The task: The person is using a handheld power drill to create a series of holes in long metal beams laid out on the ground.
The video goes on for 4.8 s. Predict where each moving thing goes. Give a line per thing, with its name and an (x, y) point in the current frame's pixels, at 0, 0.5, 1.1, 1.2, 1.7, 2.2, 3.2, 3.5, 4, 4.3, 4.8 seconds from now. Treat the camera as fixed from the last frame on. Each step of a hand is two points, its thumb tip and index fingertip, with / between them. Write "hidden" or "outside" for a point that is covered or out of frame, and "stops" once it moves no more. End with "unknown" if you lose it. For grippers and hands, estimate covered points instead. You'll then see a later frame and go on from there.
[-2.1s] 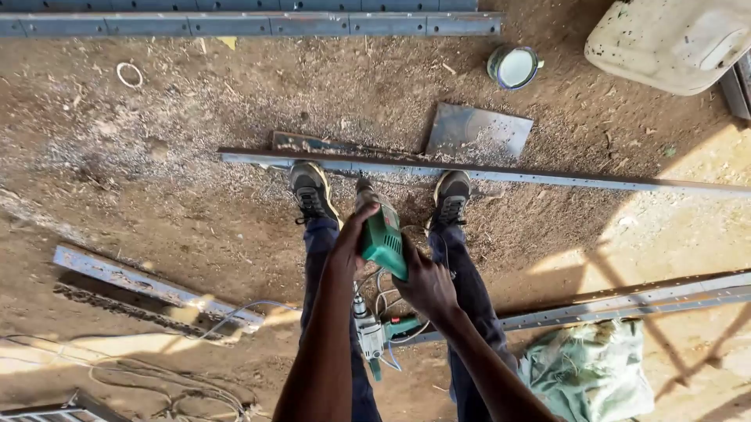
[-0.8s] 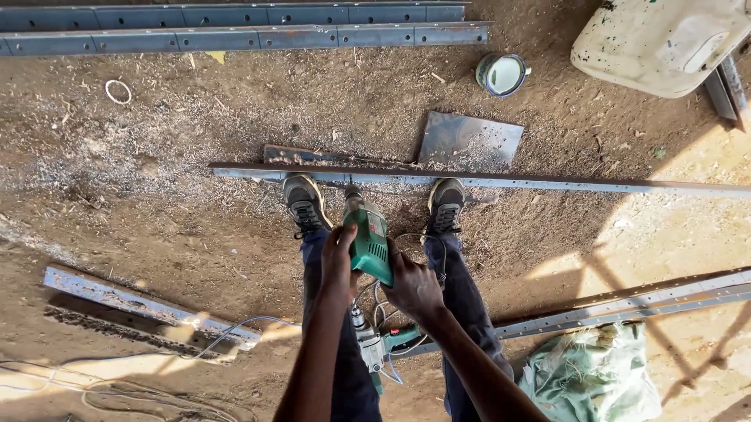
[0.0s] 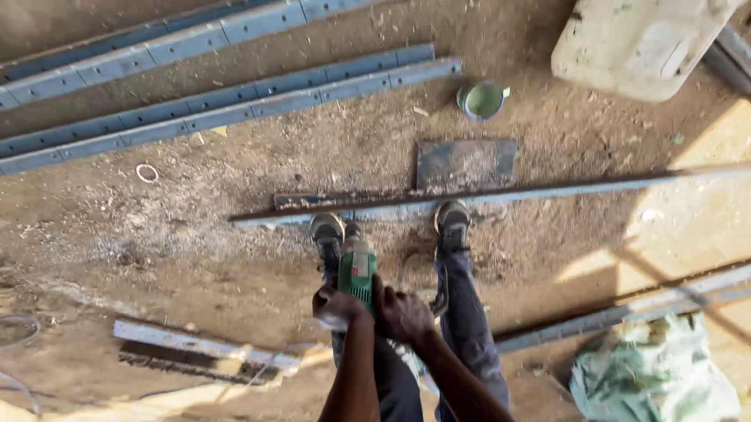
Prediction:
green handheld power drill: (357, 266) (352, 263) (345, 258) (344, 257) (349, 253) (350, 252) (353, 246) (352, 246) (349, 249) (350, 253) (352, 255)
left hand: (325, 290)/(334, 284) (315, 281)/(322, 279) (307, 267)/(318, 262) (308, 263)/(316, 259) (316, 264)/(325, 261) (314, 259)/(323, 256) (311, 253)/(325, 252) (312, 254)/(323, 253) (312, 256)/(315, 257) (317, 258)/(323, 257) (316, 260)/(328, 255)
right hand: (381, 314)/(376, 281) (370, 307)/(369, 269) (353, 300)/(360, 263) (352, 300)/(360, 263) (365, 301)/(365, 265) (360, 296)/(365, 259) (363, 286)/(368, 253) (361, 287)/(366, 252) (358, 289)/(366, 256) (367, 306)/(368, 266) (369, 310)/(372, 262)

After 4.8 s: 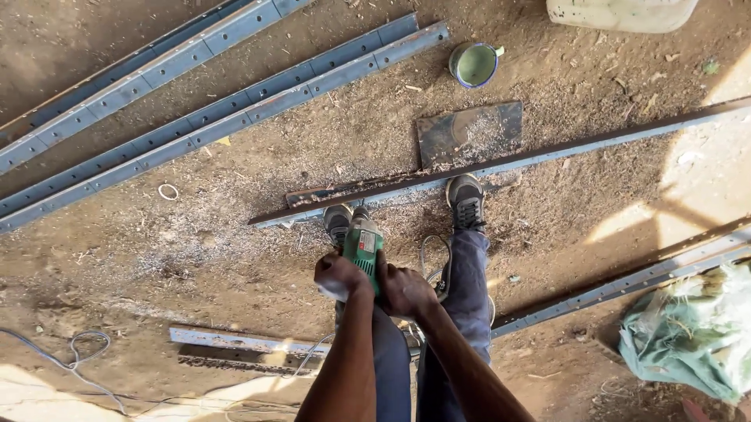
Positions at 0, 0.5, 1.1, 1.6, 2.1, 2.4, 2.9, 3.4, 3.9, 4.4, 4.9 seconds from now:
green handheld power drill: (361, 247) (365, 242) (363, 242) (363, 243) (359, 244) (358, 244) (358, 244) (357, 244) (354, 245) (354, 248) (357, 264)
left hand: (328, 257)/(339, 250) (332, 252)/(340, 246) (329, 252)/(341, 245) (331, 252)/(339, 248) (327, 253)/(336, 248) (325, 252)/(336, 247) (326, 256)/(335, 251) (323, 255)/(335, 248) (322, 256)/(333, 250) (323, 259)/(335, 252) (388, 240)/(351, 245)
right hand: (383, 299)/(381, 252) (385, 295)/(383, 249) (382, 292)/(380, 247) (383, 296)/(380, 251) (378, 293)/(376, 248) (374, 291)/(373, 249) (375, 292)/(375, 249) (373, 294)/(373, 252) (371, 291)/(371, 252) (370, 293)/(367, 253) (381, 296)/(376, 275)

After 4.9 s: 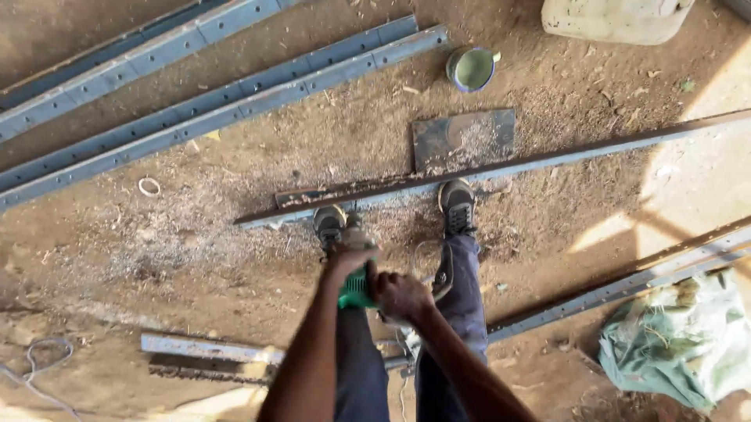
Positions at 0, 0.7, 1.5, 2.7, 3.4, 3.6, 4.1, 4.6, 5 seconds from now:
green handheld power drill: (356, 267) (360, 260) (362, 320) (345, 269) (343, 267) (346, 267) (338, 267) (345, 259) (338, 254)
left hand: (389, 243)/(348, 248) (387, 246)/(353, 241) (392, 300)/(336, 283) (359, 259)/(323, 250) (352, 262)/(325, 254) (357, 262)/(327, 253) (326, 271)/(322, 269) (311, 272)/(326, 267) (298, 269)/(315, 263)
right hand: (381, 301)/(376, 278) (378, 293)/(376, 276) (387, 374)/(377, 325) (372, 314)/(358, 272) (370, 312)/(356, 266) (373, 310)/(359, 267) (358, 312)/(359, 268) (365, 295)/(363, 261) (347, 297)/(355, 257)

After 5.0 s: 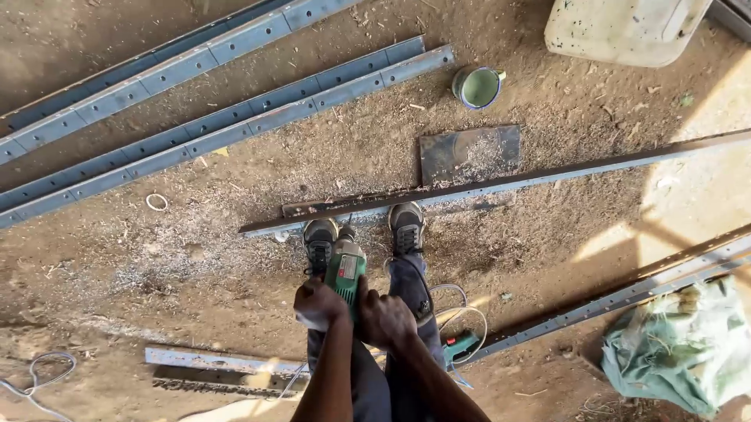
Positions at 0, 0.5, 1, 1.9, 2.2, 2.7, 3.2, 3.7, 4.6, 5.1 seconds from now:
green handheld power drill: (345, 271) (350, 273) (353, 271) (359, 267) (361, 266) (372, 263) (371, 265) (368, 263) stops
left hand: (306, 286)/(322, 281) (313, 284)/(328, 279) (318, 280)/(329, 277) (319, 273)/(327, 272) (320, 273)/(331, 271) (356, 247)/(353, 258) (351, 252)/(354, 263) (342, 257)/(347, 270) stops
right hand: (355, 314)/(362, 274) (366, 313)/(368, 276) (370, 316)/(372, 275) (373, 312)/(381, 273) (369, 313)/(377, 272) (370, 306)/(379, 269) (377, 308)/(380, 271) stops

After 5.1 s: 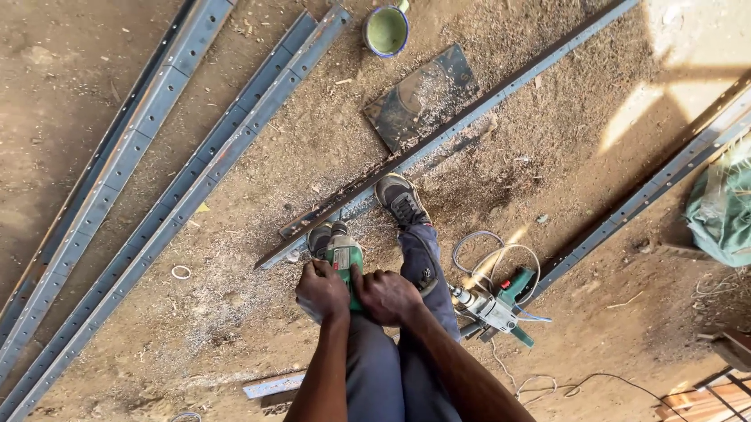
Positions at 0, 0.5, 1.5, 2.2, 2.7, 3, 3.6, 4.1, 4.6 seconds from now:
left hand: (318, 266)/(329, 271) (315, 262)/(326, 271) (313, 262)/(324, 268) (315, 260)/(324, 267) (315, 260)/(325, 265) (314, 262)/(324, 267) (314, 264)/(323, 269) (315, 264)/(324, 267) (329, 253)/(324, 261)
right hand: (367, 297)/(355, 265) (362, 295)/(356, 269) (359, 300)/(356, 271) (360, 297)/(360, 273) (361, 299)/(362, 274) (357, 299)/(362, 280) (360, 297)/(358, 274) (358, 297)/(363, 287) (363, 298)/(355, 262)

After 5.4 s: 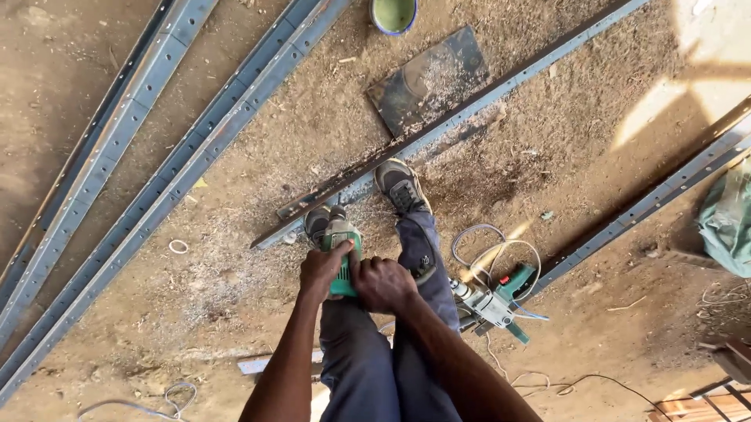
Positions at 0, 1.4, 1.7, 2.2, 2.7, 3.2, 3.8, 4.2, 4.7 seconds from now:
green handheld power drill: (341, 252) (342, 291) (330, 316) (310, 311) (305, 292) (302, 296) (292, 298) (288, 291) (291, 287)
left hand: (354, 240)/(325, 257) (350, 277)/(342, 294) (310, 330)/(308, 302) (266, 300)/(309, 280) (282, 271)/(295, 263) (279, 276)/(304, 260) (276, 325)/(288, 317) (267, 324)/(271, 309) (270, 317)/(278, 304)
right hand: (360, 285)/(359, 262) (374, 325)/(360, 285) (371, 343)/(352, 297) (345, 342)/(328, 300) (336, 321)/(319, 282) (331, 319)/(310, 291) (321, 332)/(307, 300) (326, 319)/(310, 286) (330, 322)/(312, 287)

